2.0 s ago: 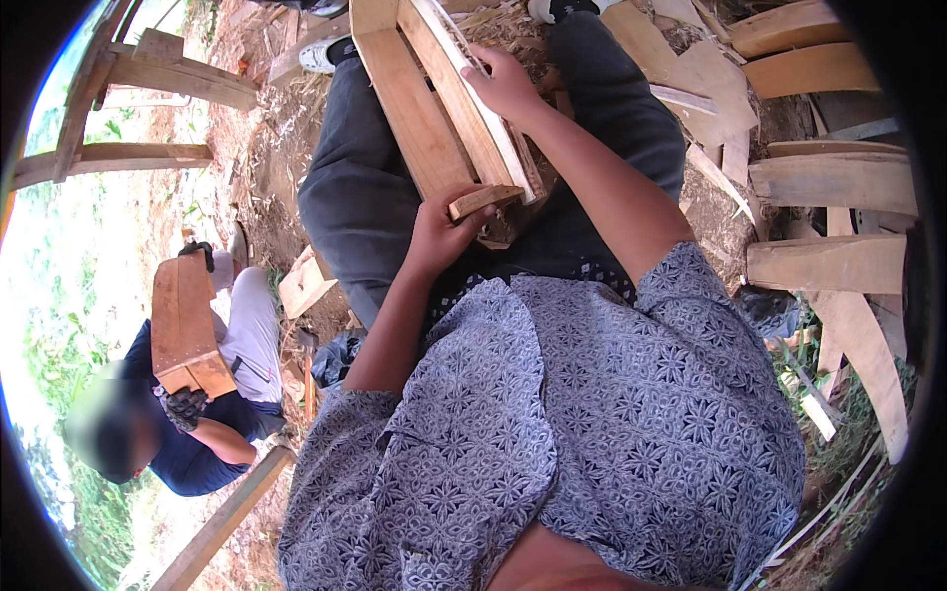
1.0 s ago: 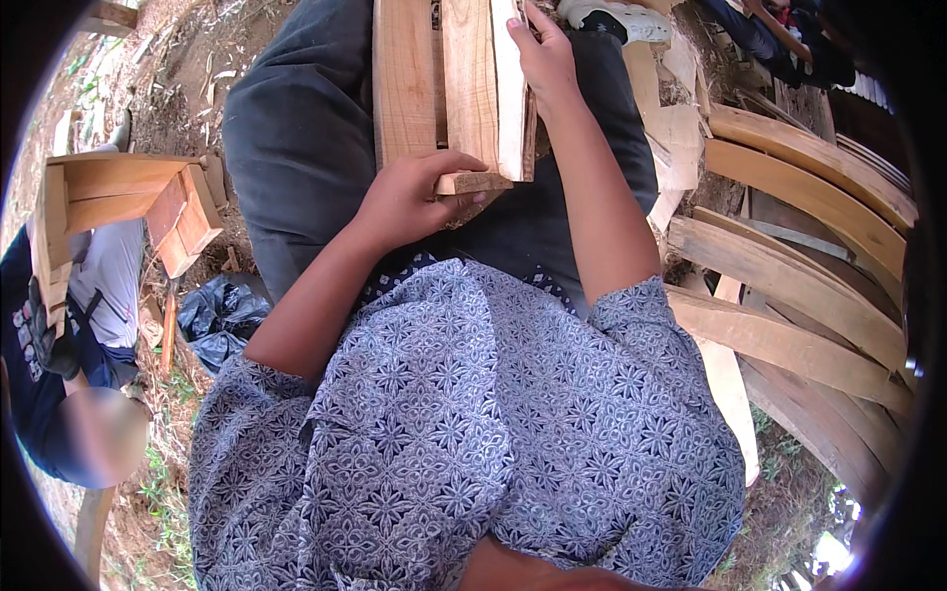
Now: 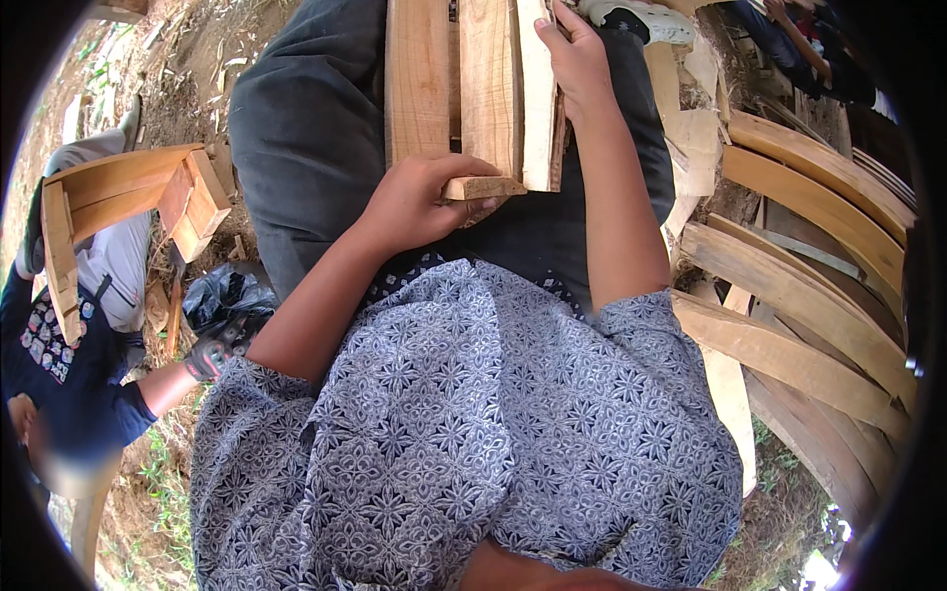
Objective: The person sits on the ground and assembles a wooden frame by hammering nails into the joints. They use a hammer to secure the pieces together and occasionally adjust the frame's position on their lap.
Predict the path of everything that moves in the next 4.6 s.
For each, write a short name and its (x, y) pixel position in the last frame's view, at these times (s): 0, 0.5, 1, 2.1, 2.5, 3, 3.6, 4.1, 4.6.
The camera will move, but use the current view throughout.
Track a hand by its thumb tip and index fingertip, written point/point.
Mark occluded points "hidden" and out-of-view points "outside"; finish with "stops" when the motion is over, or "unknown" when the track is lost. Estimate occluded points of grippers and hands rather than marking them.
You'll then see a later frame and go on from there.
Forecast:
wooden slatted frame: (456, 96) (457, 93) (458, 91) (448, 37) (446, 45) (441, 41) (440, 42) (444, 32) (444, 27)
long pale curved plank: (540, 89) (531, 92) (529, 90) (510, 6) (512, 8) (508, 5) (511, 7) (512, 3) outside
left hand: (485, 203)/(491, 174) (482, 203)/(489, 174) (489, 205)/(492, 175) outside outside outside outside outside (425, 119)/(406, 49)
right hand: (537, 18)/outside (531, 23)/(540, 7) (529, 22)/(541, 5) (497, 57)/(496, 49) (495, 59)/(494, 43) (493, 59)/(492, 44) (495, 58)/(493, 40) (498, 54)/(501, 41) (517, 14)/(514, 12)

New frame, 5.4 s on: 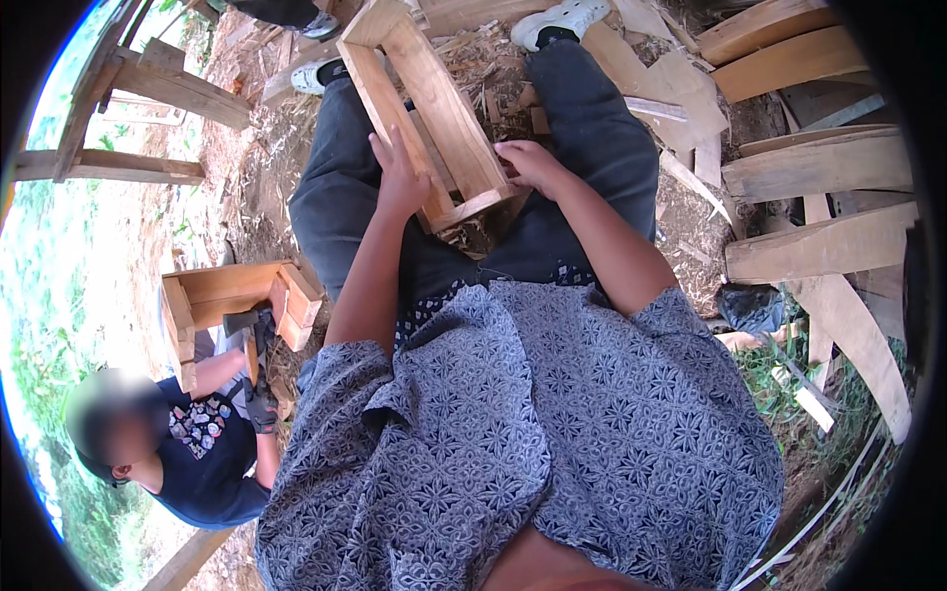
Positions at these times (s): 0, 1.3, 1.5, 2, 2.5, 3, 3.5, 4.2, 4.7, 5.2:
wooden slatted frame: (423, 121) (397, 135) (394, 138) (425, 148) (425, 123) (432, 114) (427, 117) (433, 122) stops
left hand: (427, 173)/(391, 129) (365, 145)/(400, 125) (372, 173)/(411, 147) (398, 187)/(445, 180) (364, 158)/(393, 150) (434, 175)/(422, 156) (429, 195)/(418, 178) (439, 184)/(430, 170) (416, 173)/(435, 169) (421, 172)/(440, 170)
right hand: (495, 145)/(489, 152) (527, 88)/(491, 97) (494, 125)/(465, 143) (474, 125)/(453, 138) (442, 99)/(446, 103) (454, 115)/(455, 106) (445, 128)/(460, 110) (661, 168)/(648, 176) (604, 263)/(618, 264) (610, 267)/(618, 264)

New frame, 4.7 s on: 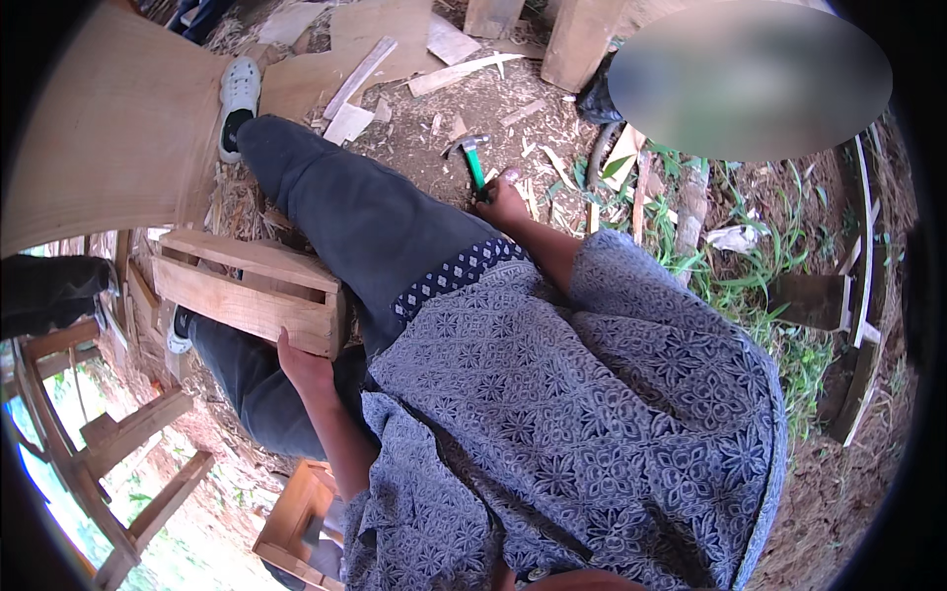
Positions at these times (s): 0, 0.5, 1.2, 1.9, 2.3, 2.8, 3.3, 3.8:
wooden slatted frame: (252, 290) (250, 287) (251, 291) (252, 298) (249, 302) (254, 298) (257, 288) (235, 302)
thin wooden strip: (641, 199) (641, 199) (644, 196) (652, 194) (648, 189) (683, 196) outside (194, 181)
left hand: (280, 332)/(291, 310) (281, 329)/(294, 307) (276, 333)/(283, 320) (290, 349)/(267, 339) (268, 347)/(271, 336) (270, 341)/(273, 328) (284, 327)/(291, 314) (273, 328)/(277, 315)
right hand: (474, 206)/(487, 191) (481, 203)/(486, 192) (620, 217)/(628, 208) (632, 202)/(637, 195) (609, 200)/(621, 192) (667, 127)/(672, 126) outside (230, 123)/(230, 145)

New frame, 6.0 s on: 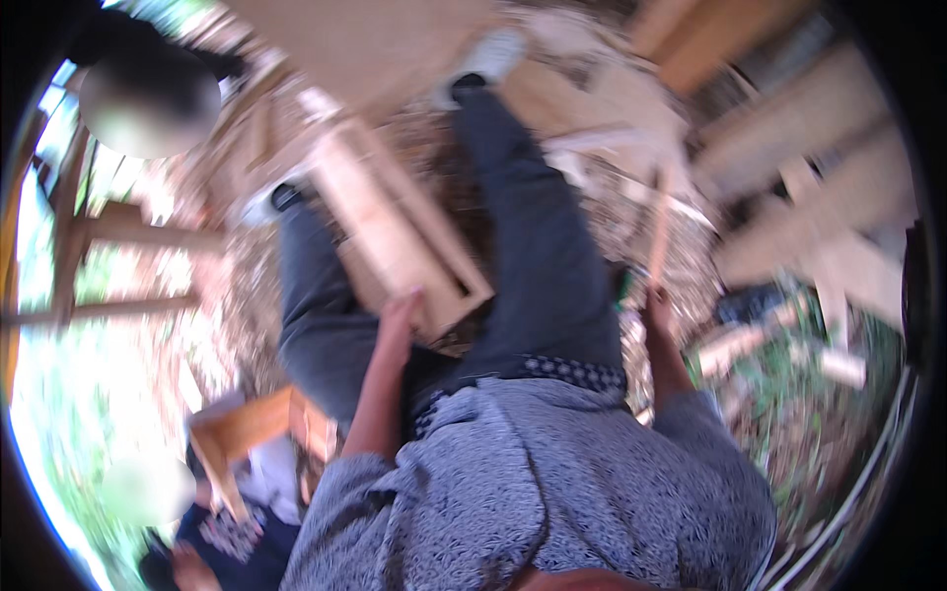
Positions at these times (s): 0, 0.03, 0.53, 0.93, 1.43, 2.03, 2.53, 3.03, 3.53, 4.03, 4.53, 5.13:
wooden slatted frame: (400, 229) (397, 230) (427, 216) (422, 217) (428, 214) (415, 198) (390, 239) (393, 231) (393, 229) (383, 237) stops
left hand: (413, 289)/(421, 291) (418, 288)/(423, 290) (473, 285)/(462, 279) (467, 256)/(463, 248) (449, 266)/(448, 254) (435, 279)/(426, 259) (378, 303)/(387, 292) (396, 284)/(403, 285) (427, 278)/(420, 275) (426, 299)/(410, 298) (399, 271)/(387, 271) (355, 135)/(339, 117)
right hand: (645, 281)/(645, 284) (647, 284)/(646, 287) (656, 271)/(668, 267) (544, 173)/(546, 157) (474, 213)/(471, 228) (455, 231)/(460, 232) (417, 265)/(420, 239) (426, 227)/(420, 220) (416, 232)/(421, 214) (423, 251)/(426, 223) (440, 271)/(432, 234) (430, 283)/(427, 249)

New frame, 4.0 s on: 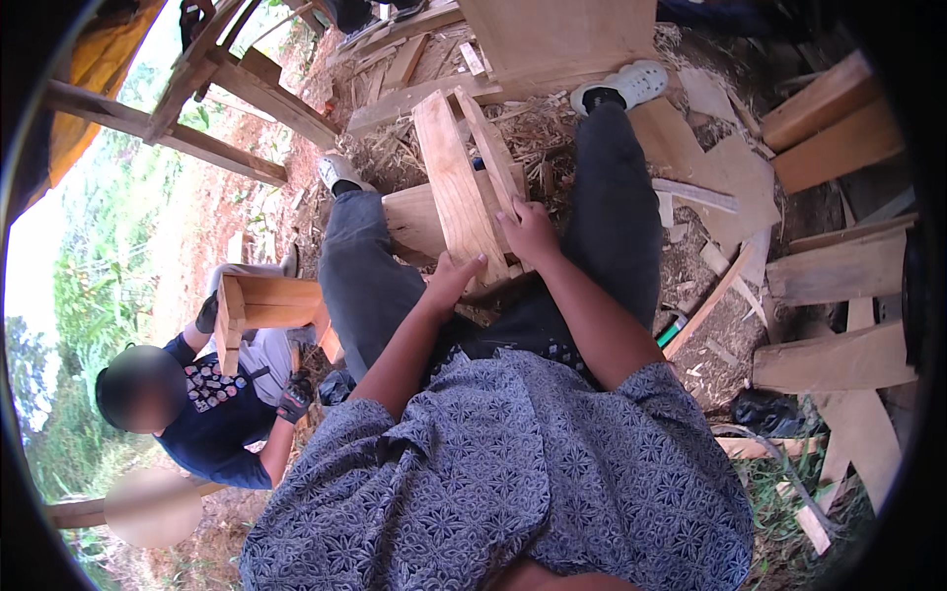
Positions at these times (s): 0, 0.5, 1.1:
left hand: (483, 257)/(471, 252) (470, 222)/(461, 219) (483, 95)/(474, 74)
right hand: (500, 216)/(514, 195) (507, 240)/(515, 205) (492, 245)/(504, 215)

